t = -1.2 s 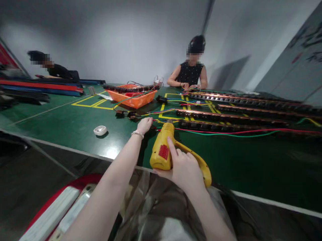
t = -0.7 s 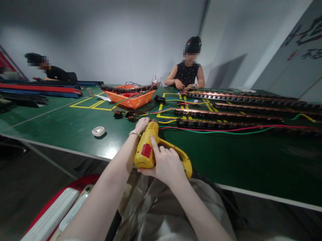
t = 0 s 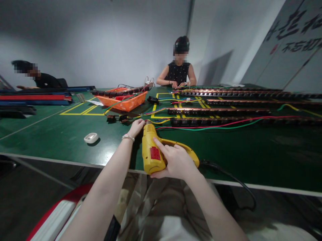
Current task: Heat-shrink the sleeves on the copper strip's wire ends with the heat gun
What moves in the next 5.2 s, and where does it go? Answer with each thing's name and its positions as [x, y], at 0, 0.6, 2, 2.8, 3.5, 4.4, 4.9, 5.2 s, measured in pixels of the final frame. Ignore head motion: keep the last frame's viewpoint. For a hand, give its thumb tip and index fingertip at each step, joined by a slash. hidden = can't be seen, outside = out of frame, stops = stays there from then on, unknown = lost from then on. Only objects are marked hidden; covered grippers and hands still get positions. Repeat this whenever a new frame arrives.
yellow heat gun: [155, 149] [178, 145] [149, 151] [160, 152] [176, 145] [153, 153] [149, 154] [150, 155]
right hand: [151, 174]/[155, 139] [174, 164]/[178, 134] [139, 177]/[150, 140] [156, 182]/[161, 141] [172, 166]/[177, 135] [143, 178]/[155, 141] [138, 184]/[150, 143] [141, 185]/[152, 143]

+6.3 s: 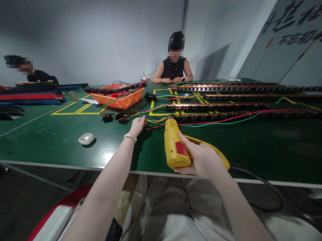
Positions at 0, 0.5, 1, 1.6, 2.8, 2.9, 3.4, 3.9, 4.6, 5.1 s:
yellow heat gun: [179, 145] [179, 145] [168, 148] [152, 152] [158, 153] [162, 152] [179, 145] [180, 144] [158, 148] [153, 149]
right hand: [176, 169]/[179, 133] [176, 166]/[180, 133] [161, 172]/[169, 138] [143, 179]/[153, 139] [155, 184]/[158, 140] [161, 182]/[162, 139] [176, 168]/[178, 133] [176, 168]/[181, 133] [151, 172]/[159, 137] [144, 177]/[155, 138]

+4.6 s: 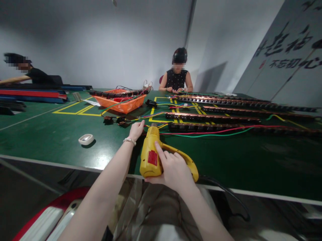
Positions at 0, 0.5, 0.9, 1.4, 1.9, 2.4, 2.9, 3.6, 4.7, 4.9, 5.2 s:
yellow heat gun: [155, 153] [151, 154] [146, 157] [158, 157] [177, 152] [179, 150] [156, 153] [150, 159] [173, 154] [176, 151] [177, 150]
right hand: [147, 176]/[157, 142] [140, 181]/[153, 144] [136, 188]/[147, 146] [153, 186]/[159, 145] [174, 174]/[179, 140] [173, 170]/[180, 140] [148, 176]/[158, 142] [142, 190]/[152, 147] [168, 178]/[173, 142] [171, 173]/[177, 139] [171, 173]/[179, 140]

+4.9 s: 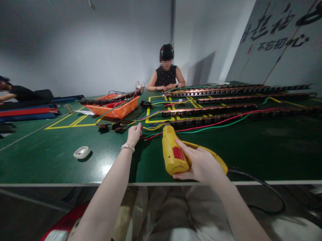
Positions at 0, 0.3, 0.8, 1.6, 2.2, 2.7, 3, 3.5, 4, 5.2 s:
yellow heat gun: [177, 151] [177, 150] [174, 150] [152, 163] [166, 159] [179, 152] [180, 152] [167, 153] [150, 157] [178, 148]
left hand: [141, 123]/[142, 133] [141, 123]/[142, 134] [142, 122]/[143, 133] [141, 120]/[143, 132] [144, 125]/[145, 134] [143, 129]/[145, 128] [144, 130]/[145, 129] [145, 125]/[145, 125] [144, 125]/[144, 126] [149, 126]/[149, 129]
right hand: [174, 175]/[176, 138] [175, 175]/[178, 138] [170, 174]/[174, 139] [146, 197]/[152, 150] [167, 188]/[165, 145] [179, 176]/[179, 139] [179, 177]/[180, 140] [162, 175]/[169, 142] [143, 184]/[151, 145] [179, 169]/[178, 136]

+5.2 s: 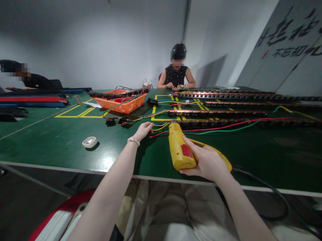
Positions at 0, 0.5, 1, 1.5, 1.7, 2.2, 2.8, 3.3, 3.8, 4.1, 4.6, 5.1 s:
yellow heat gun: [184, 147] [173, 149] [164, 151] [164, 151] [160, 152] [162, 152] [173, 149] [162, 150] [165, 150] [174, 149] [177, 148] [164, 150]
left hand: [155, 124]/[155, 127] [156, 125]/[154, 126] [153, 121]/[152, 127] [152, 124]/[153, 125] [153, 123]/[152, 125] [151, 121]/[151, 128] [152, 126]/[152, 126] [151, 122]/[150, 127] stops
right hand: [183, 167]/[185, 135] [169, 171]/[175, 138] [160, 175]/[165, 141] [159, 173]/[165, 141] [154, 175]/[161, 141] [158, 177]/[163, 141] [171, 172]/[174, 138] [158, 172]/[164, 139] [162, 176]/[166, 139] [172, 173]/[174, 137] [174, 170]/[178, 137] [159, 173]/[166, 139]

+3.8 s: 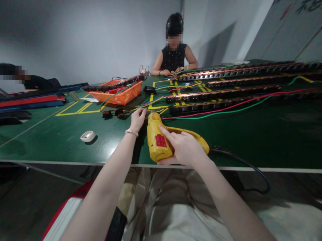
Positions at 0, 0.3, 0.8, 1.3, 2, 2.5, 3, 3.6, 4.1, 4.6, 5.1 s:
yellow heat gun: [160, 137] [170, 136] [173, 134] [160, 138] [159, 138] [171, 135] [168, 135] [157, 138] [164, 136] [169, 134] [157, 137]
left hand: [147, 109]/[147, 115] [147, 109]/[147, 114] [146, 109]/[147, 114] [146, 108]/[147, 112] [146, 108]/[147, 113] [146, 108]/[148, 113] [145, 108]/[147, 113] [146, 108]/[148, 112] [146, 110]/[149, 108] [144, 112]/[148, 106] [144, 112]/[149, 106]
right hand: [158, 163]/[161, 126] [169, 160]/[169, 124] [171, 157]/[174, 122] [156, 161]/[161, 126] [156, 163]/[161, 126] [170, 158]/[173, 122] [166, 158]/[171, 123] [153, 162]/[160, 127] [163, 161]/[168, 125] [167, 157]/[170, 123] [152, 161]/[161, 127]

